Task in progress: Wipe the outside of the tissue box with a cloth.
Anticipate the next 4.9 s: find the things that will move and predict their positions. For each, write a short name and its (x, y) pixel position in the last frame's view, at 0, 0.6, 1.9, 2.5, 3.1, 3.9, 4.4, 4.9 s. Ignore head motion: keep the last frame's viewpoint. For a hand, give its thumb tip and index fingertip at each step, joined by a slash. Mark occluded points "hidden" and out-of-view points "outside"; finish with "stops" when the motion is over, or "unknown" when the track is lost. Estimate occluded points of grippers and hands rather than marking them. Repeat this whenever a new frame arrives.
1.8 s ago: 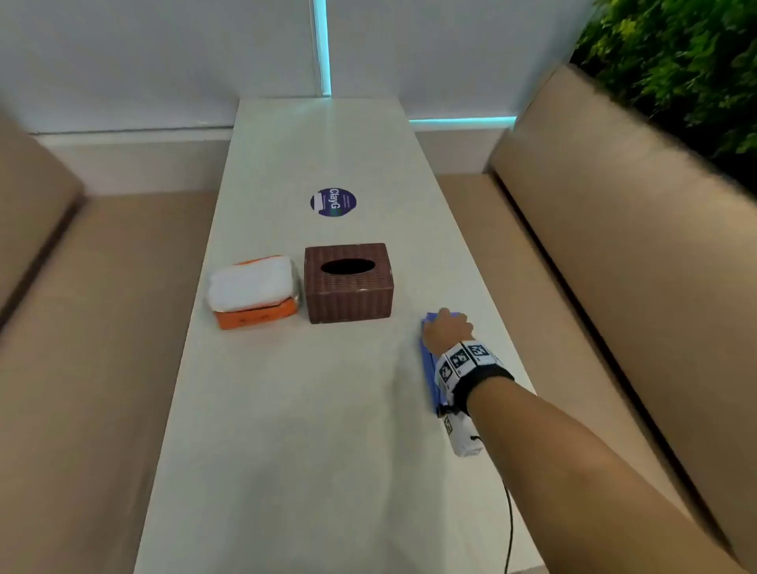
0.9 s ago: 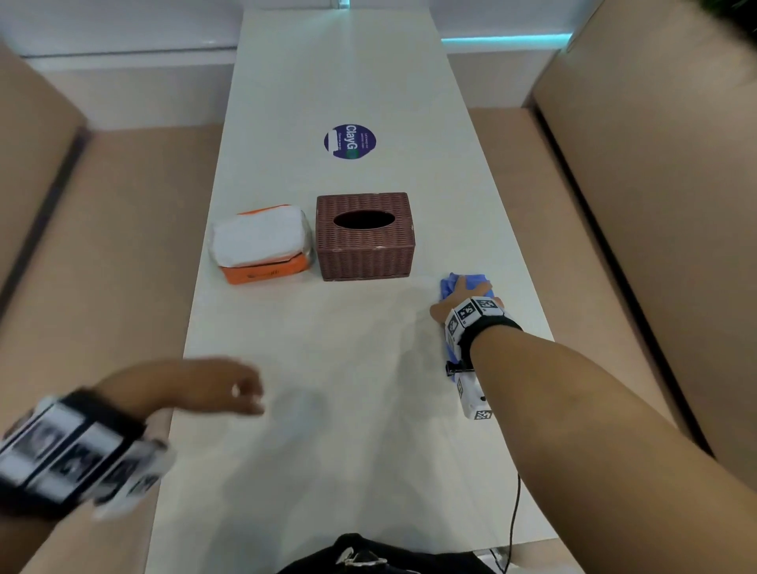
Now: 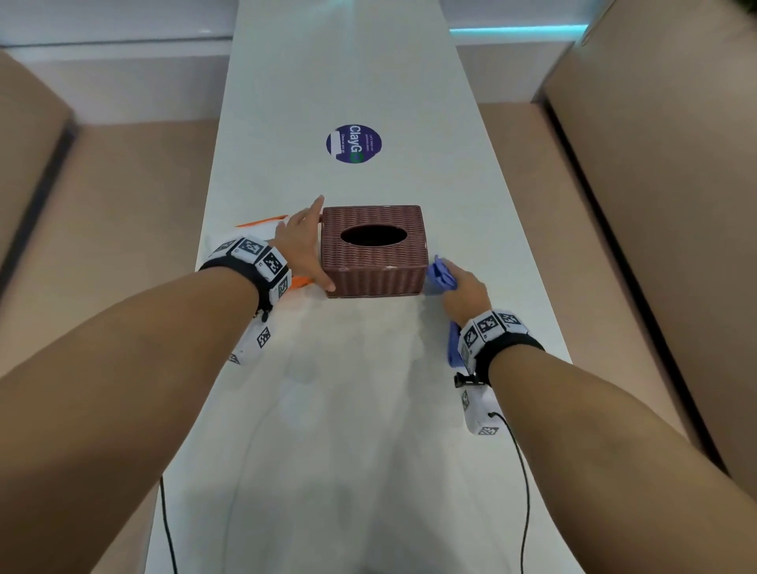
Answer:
brown wicker tissue box: (374, 250) (402, 233) (388, 227) (383, 225) (385, 220) (390, 228) (384, 228) (385, 215)
blue cloth: (448, 298) (457, 281) (397, 208) (421, 206) (408, 225) (407, 217) (428, 236) (449, 242)
left hand: (340, 291)/(318, 199) (383, 233)/(370, 205) (359, 204)/(356, 206) (358, 202)/(355, 206) (356, 200)/(356, 223) (354, 205)/(360, 230) (347, 206)/(358, 224) (338, 197)/(362, 206)
right hand: (445, 285)/(437, 265) (463, 256)/(454, 252) (388, 191)/(389, 175) (409, 204)/(428, 176) (402, 215)/(419, 203) (392, 212)/(404, 186) (436, 179)/(423, 198) (448, 187)/(431, 209)

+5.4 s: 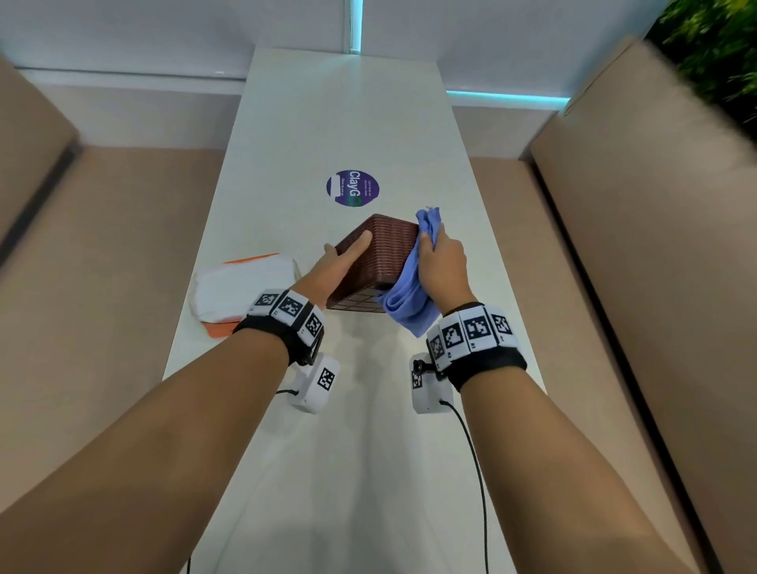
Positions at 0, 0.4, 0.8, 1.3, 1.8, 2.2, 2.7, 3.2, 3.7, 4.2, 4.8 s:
brown wicker tissue box: (376, 263) (369, 267) (367, 266) (367, 266) (375, 263) (372, 268) (367, 264) (377, 262) (359, 260) (358, 262) (376, 278)
blue cloth: (413, 279) (386, 266) (394, 277) (390, 264) (384, 274) (376, 278) (399, 284) (413, 291) (389, 289) (386, 289) (366, 288)
left hand: (371, 229)/(331, 244) (362, 246)/(365, 254) (361, 244)/(358, 247) (363, 242)/(359, 246) (350, 242)/(360, 255) (351, 234)/(354, 258) (348, 236)/(351, 252) (347, 243)/(355, 251) (347, 227)/(363, 248) (372, 241)/(370, 257) (353, 278)/(356, 267)
right hand: (424, 228)/(430, 217) (381, 247)/(393, 221) (400, 232)/(407, 220) (391, 228)/(403, 208) (396, 291)/(383, 259) (391, 298)/(368, 266) (405, 246)/(400, 226) (431, 241)/(412, 254) (402, 231)/(395, 239) (411, 239)/(411, 236) (359, 257)/(356, 234)

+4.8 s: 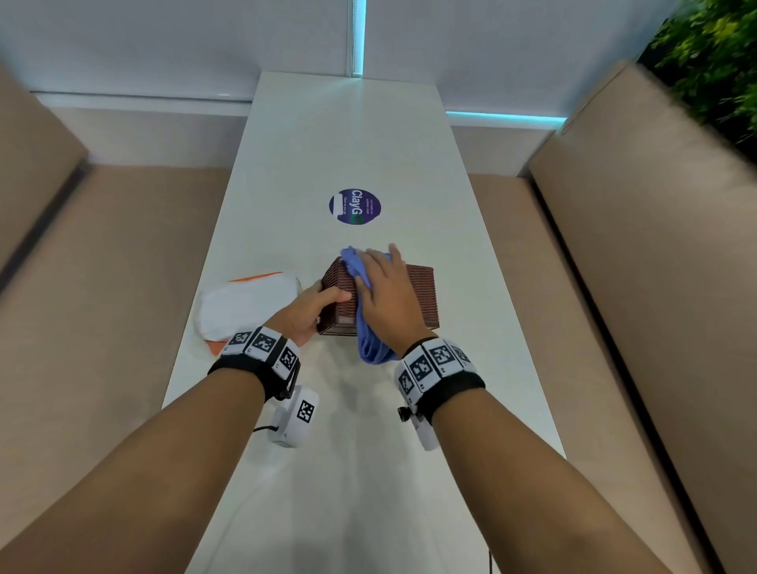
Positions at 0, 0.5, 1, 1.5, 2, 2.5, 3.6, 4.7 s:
brown wicker tissue box: (378, 297) (379, 295) (379, 292) (376, 295) (382, 286) (383, 281) (394, 296) (393, 299)
blue cloth: (368, 307) (383, 300) (403, 300) (419, 321) (442, 322) (415, 300) (374, 301) (442, 342)
left hand: (355, 297)/(358, 287) (353, 289)/(357, 280) (355, 284)/(355, 280) (346, 290)/(352, 293) (346, 272)/(366, 275) (383, 243)/(362, 266) (373, 269)/(372, 274) (347, 272)/(360, 270)
right hand: (361, 277)/(358, 254) (382, 276)/(403, 250) (408, 280)/(421, 256) (431, 277)/(427, 272) (445, 274)/(430, 276) (427, 251)/(442, 232) (374, 284)/(390, 248) (457, 300)/(440, 303)

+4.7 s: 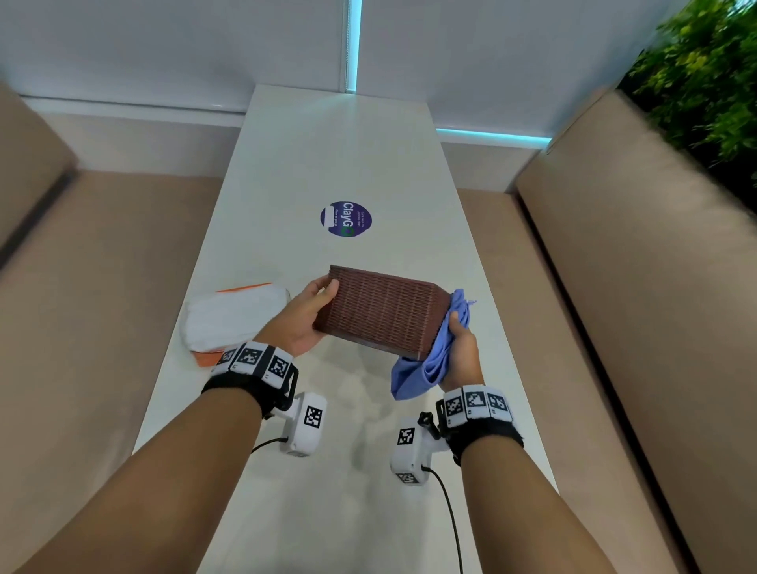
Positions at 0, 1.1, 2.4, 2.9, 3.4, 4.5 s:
blue cloth: (431, 355) (430, 356) (363, 308) (371, 303) (410, 313) (359, 317)
left hand: (337, 284)/(349, 282) (355, 332)/(355, 283) (355, 359)/(337, 284) (357, 353)/(348, 285) (360, 355)/(354, 282) (349, 343)/(357, 316)
right hand: (446, 313)/(428, 316) (421, 281)/(405, 317) (339, 300)/(340, 272) (352, 294)/(351, 273) (406, 297)/(414, 286) (351, 309)/(340, 300)

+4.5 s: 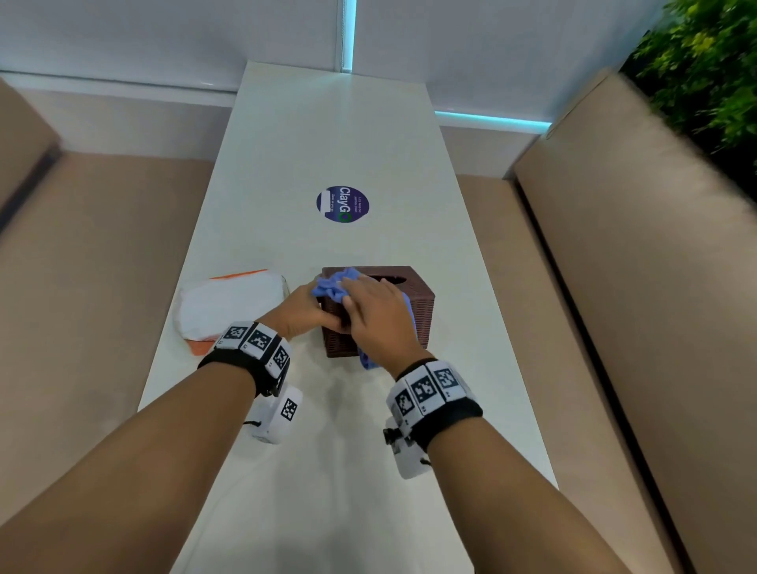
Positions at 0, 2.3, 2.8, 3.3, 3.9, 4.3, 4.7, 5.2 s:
brown wicker tissue box: (378, 310) hidden (382, 301) (367, 306) stops
blue cloth: (358, 304) hidden (451, 300) (414, 308) (387, 298) (378, 308) (349, 299) (354, 302)
flat brown tissue box lid: hidden hidden (384, 300) (366, 297) stops

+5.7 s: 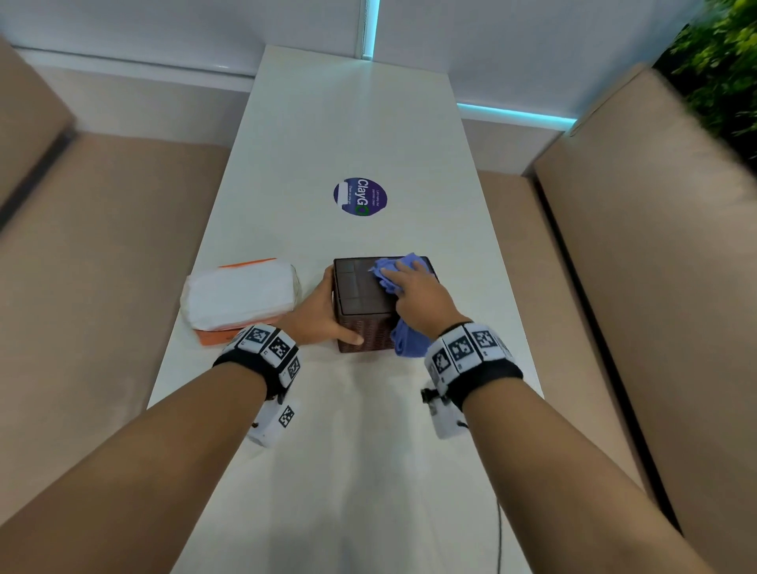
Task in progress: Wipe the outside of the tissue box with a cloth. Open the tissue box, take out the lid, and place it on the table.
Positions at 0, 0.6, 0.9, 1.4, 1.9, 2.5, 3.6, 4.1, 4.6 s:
brown wicker tissue box: (383, 303) (385, 302) (390, 302) (382, 303) (379, 302) (377, 297) (372, 288) stops
blue cloth: (406, 299) (444, 312) (386, 318) (384, 307) (407, 287) (463, 334) (460, 297) stops
flat brown tissue box lid: (380, 285) (384, 277) (392, 273) (370, 274) (372, 274) (377, 278) (370, 276) stops
left hand: (365, 341)/(351, 268) (367, 330)/(355, 271) (368, 324)/(362, 284) (364, 325)/(358, 277) (363, 328)/(355, 277) (352, 336)/(339, 260) (342, 330)/(326, 251) (347, 333)/(327, 246) (341, 332)/(320, 250)
right hand: (403, 296)/(380, 267) (445, 292)/(412, 272) (385, 294)/(354, 276) (378, 273)/(375, 272) (408, 263)/(394, 261) (468, 308)/(457, 299) (383, 286)/(385, 210) (339, 329)/(326, 242) (341, 320)/(315, 245)

